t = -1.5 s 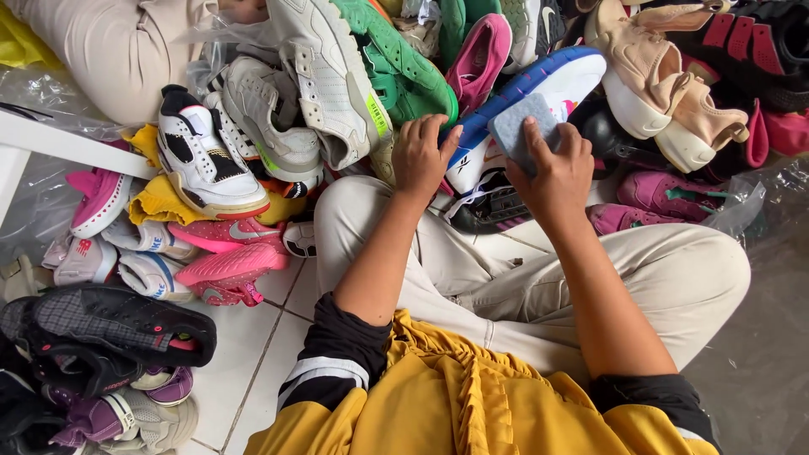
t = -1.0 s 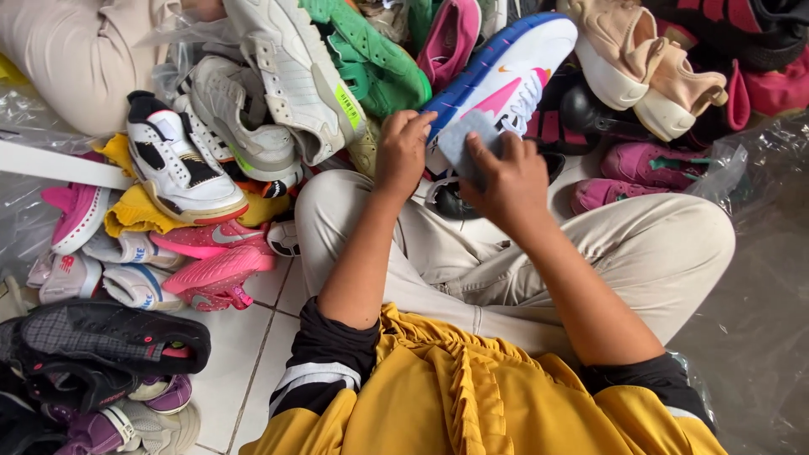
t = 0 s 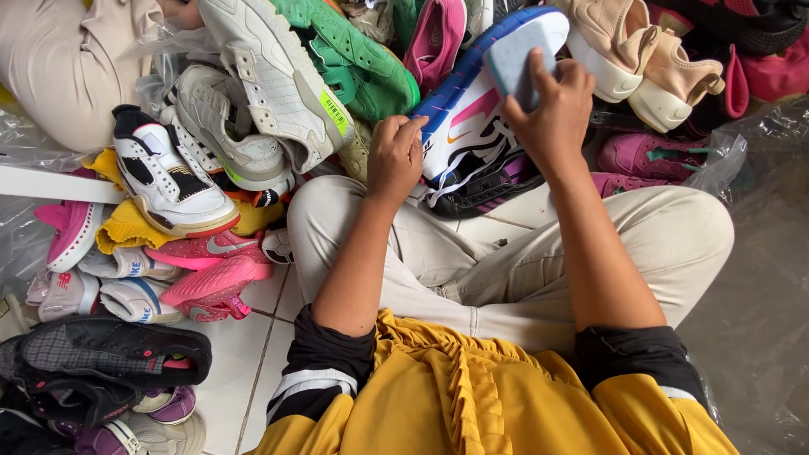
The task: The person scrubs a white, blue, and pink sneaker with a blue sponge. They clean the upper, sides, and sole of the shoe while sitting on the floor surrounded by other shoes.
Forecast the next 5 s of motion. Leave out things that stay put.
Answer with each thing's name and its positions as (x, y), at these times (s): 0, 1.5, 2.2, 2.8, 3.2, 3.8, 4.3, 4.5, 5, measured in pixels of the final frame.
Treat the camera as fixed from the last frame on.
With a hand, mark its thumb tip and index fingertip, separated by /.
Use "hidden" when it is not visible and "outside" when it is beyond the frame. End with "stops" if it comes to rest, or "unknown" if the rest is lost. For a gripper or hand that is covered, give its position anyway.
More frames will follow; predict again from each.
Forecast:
white, blue and pink sneaker: (474, 104) (478, 99) (494, 84) (470, 111) (471, 108) (488, 94) (486, 106) (484, 105) (479, 111)
blue sponge: (518, 66) (562, 17) (438, 112) (487, 82) (539, 40) (439, 146) (414, 185) (410, 212) (581, 41)
left hand: (414, 132)/(425, 116) (412, 128)/(407, 111) (414, 132)/(406, 114) (413, 133)/(407, 117) (408, 133)/(406, 116) (409, 130)/(406, 119) stops
right hand: (509, 100)/(538, 49) (543, 40)/(570, 12) (431, 148)/(441, 113) (499, 81)/(498, 68) (519, 72)/(543, 33) (438, 188)/(437, 152) (421, 222)/(413, 192) (420, 238)/(411, 213) (577, 42)/(605, 31)

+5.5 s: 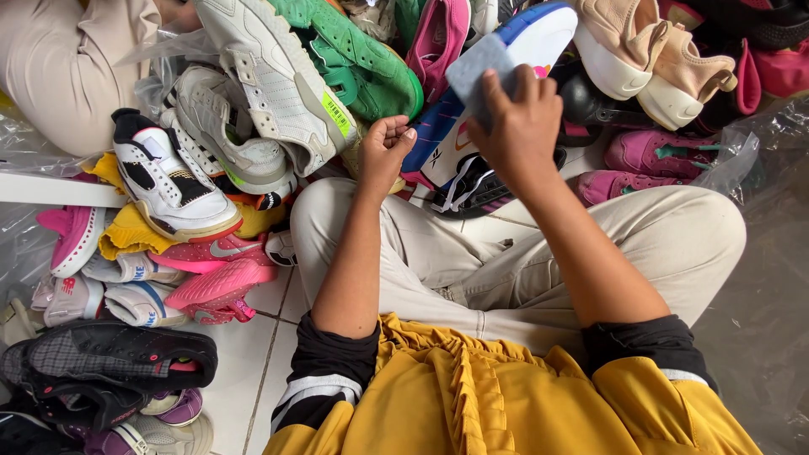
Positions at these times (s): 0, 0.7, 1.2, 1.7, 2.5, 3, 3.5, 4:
white, blue and pink sneaker: (465, 120) (500, 91) (497, 99) (479, 115) (489, 87) (489, 102) (477, 99) (485, 92)
blue sponge: (483, 76) (441, 145) (429, 184) (564, 52) (487, 123) (468, 176) (510, 134) (491, 134)
right hand: (472, 120)/(490, 69) (432, 189)/(448, 145) (429, 226)/(442, 185) (542, 86)/(573, 47) (488, 170)/(494, 127) (466, 212)/(475, 177) (509, 161)/(522, 125) (494, 178)/(498, 139)

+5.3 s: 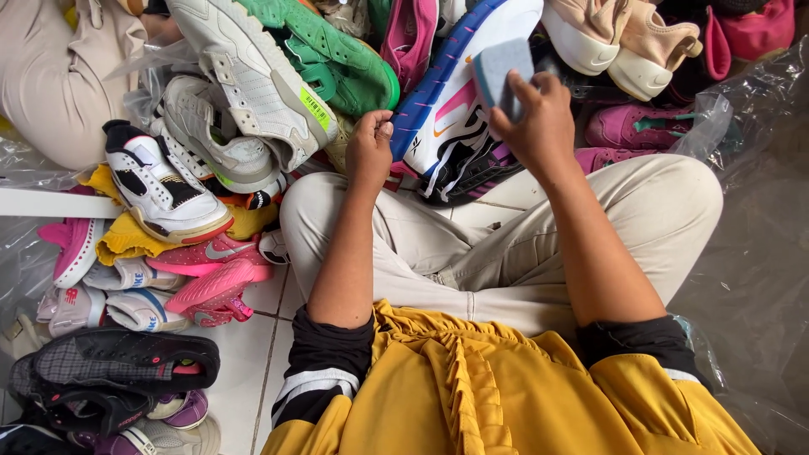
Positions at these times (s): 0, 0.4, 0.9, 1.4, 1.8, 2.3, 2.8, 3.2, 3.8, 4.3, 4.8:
white, blue and pink sneaker: (455, 88) (462, 81) (459, 75) (463, 85) (473, 68) (467, 77) (468, 91) (478, 81) (466, 66) (475, 95) (453, 110)
blue sponge: (504, 76) (457, 131) (476, 109) (516, 50) (464, 111) (473, 154) (539, 52) (522, 61) (496, 104) (454, 133) (533, 57)
left hand: (386, 125)/(389, 114) (386, 122)/(390, 115) (387, 123)/(389, 116) (396, 129)/(411, 114) (434, 154)/(415, 112) (426, 140)/(412, 96) (418, 115)/(396, 99) (466, 143)/(459, 102) (443, 131)/(439, 88) (421, 129)/(428, 116) (407, 126)/(413, 112)
right hand: (494, 114)/(513, 71) (461, 173)/(461, 134) (478, 133)/(488, 100) (499, 86)/(525, 49) (465, 154)/(469, 113) (482, 163)/(476, 134) (543, 62)/(561, 36) (510, 77)/(536, 47) (491, 136)/(506, 98) (460, 165)/(463, 126) (522, 76)/(543, 43)

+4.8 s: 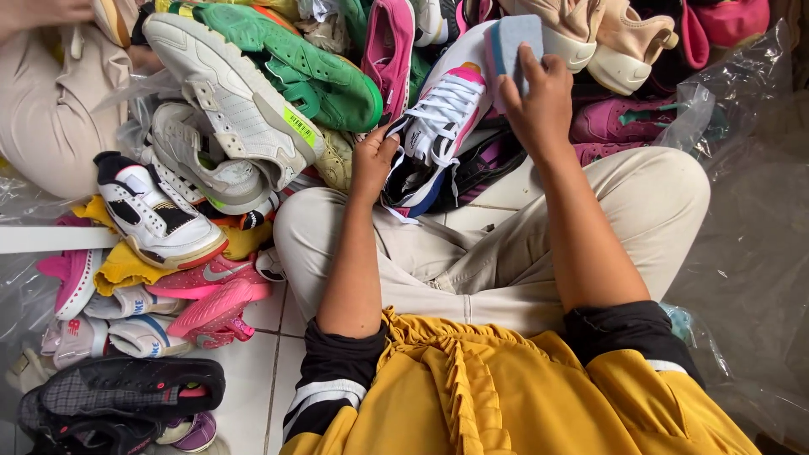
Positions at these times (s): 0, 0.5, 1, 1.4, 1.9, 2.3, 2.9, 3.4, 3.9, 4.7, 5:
white, blue and pink sneaker: (440, 116) (439, 114) (444, 103) (444, 104) (426, 119) (420, 113) (423, 98) (423, 108) (415, 124) (425, 115) (424, 115)
blue sponge: (514, 58) (482, 107) (442, 147) (421, 166) (480, 79) (461, 107) (426, 141) (408, 179) (482, 77) (409, 195) (409, 207)
left hand: (395, 135)/(400, 121) (390, 133)/(393, 124) (389, 132)/(393, 129) (383, 132)/(387, 133) (384, 137)/(390, 140) (372, 137)/(371, 121) (399, 175)/(389, 172) stops
right hand: (505, 78)/(524, 44) (470, 136)/(489, 98) (426, 183)/(450, 140) (412, 205)/(430, 160) (467, 102)/(492, 68) (433, 140)/(470, 101) (418, 183)/(432, 136) (415, 223)/(413, 175) (477, 113)/(491, 58) (402, 235)/(414, 181) (415, 239)/(416, 187)

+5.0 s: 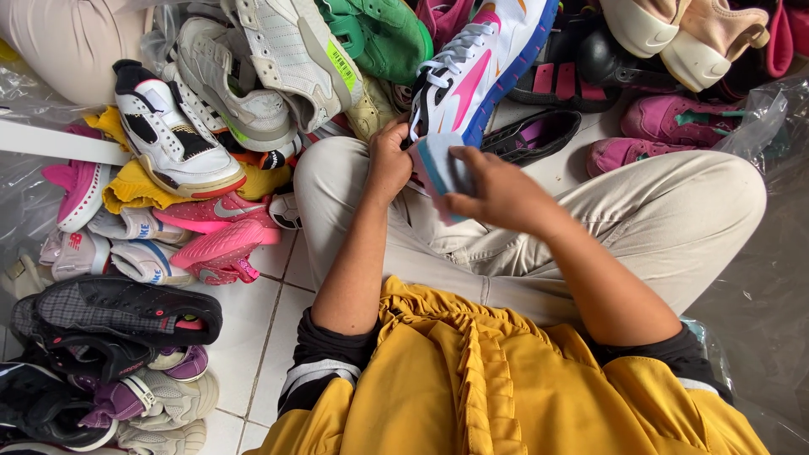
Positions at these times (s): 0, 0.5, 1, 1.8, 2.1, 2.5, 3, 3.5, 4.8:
blue sponge: (442, 174) (539, 51) (466, 157) (456, 180) (456, 183) (461, 179) (512, 119) (454, 168) (420, 195)
left hand: (428, 138)/(426, 134) (429, 139)/(426, 133) (430, 138)/(424, 134) (338, 108)/(343, 97) (313, 104)/(286, 85) (429, 148)/(418, 141) (435, 153)/(412, 153) (428, 157)/(414, 157) (400, 126)/(389, 140)
right hand: (444, 209)/(453, 155) (521, 84)/(561, 30) (451, 187)/(473, 142) (450, 206)/(468, 161) (451, 206)/(467, 161) (454, 207)/(472, 159) (507, 149)/(530, 97) (444, 210)/(459, 157) (416, 239)/(420, 186)

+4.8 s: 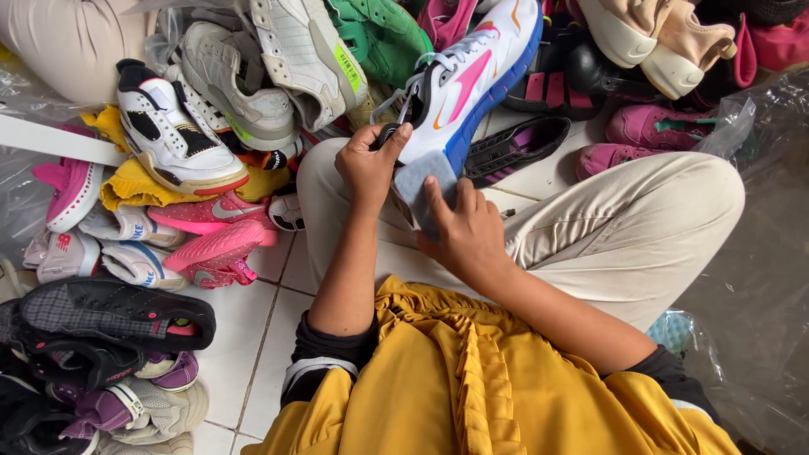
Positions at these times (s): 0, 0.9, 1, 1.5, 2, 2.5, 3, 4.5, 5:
white, blue and pink sneaker: (468, 86) (430, 97) (432, 92) (443, 94) (428, 104) (461, 91) (462, 116) (519, 57) (523, 59)
blue sponge: (426, 190) (461, 120) (448, 134) (399, 179) (459, 97) (434, 143) (532, 77) (571, 3) (548, 72)
left hand: (408, 123)/(396, 137) (363, 115)/(374, 127) (362, 115)/(375, 123) (363, 113)/(376, 129) (371, 113)/(379, 134) (410, 90)/(398, 80) (474, 104)/(432, 79) (505, 83)/(486, 62) (481, 81)/(469, 59)
right hand: (421, 234)/(427, 180) (440, 150)/(479, 78) (426, 164)/(462, 90) (389, 226)/(395, 147) (440, 135)/(470, 67) (425, 191)/(442, 110) (538, 106)/(548, 41) (544, 47)/outside (520, 114)/(554, 53)

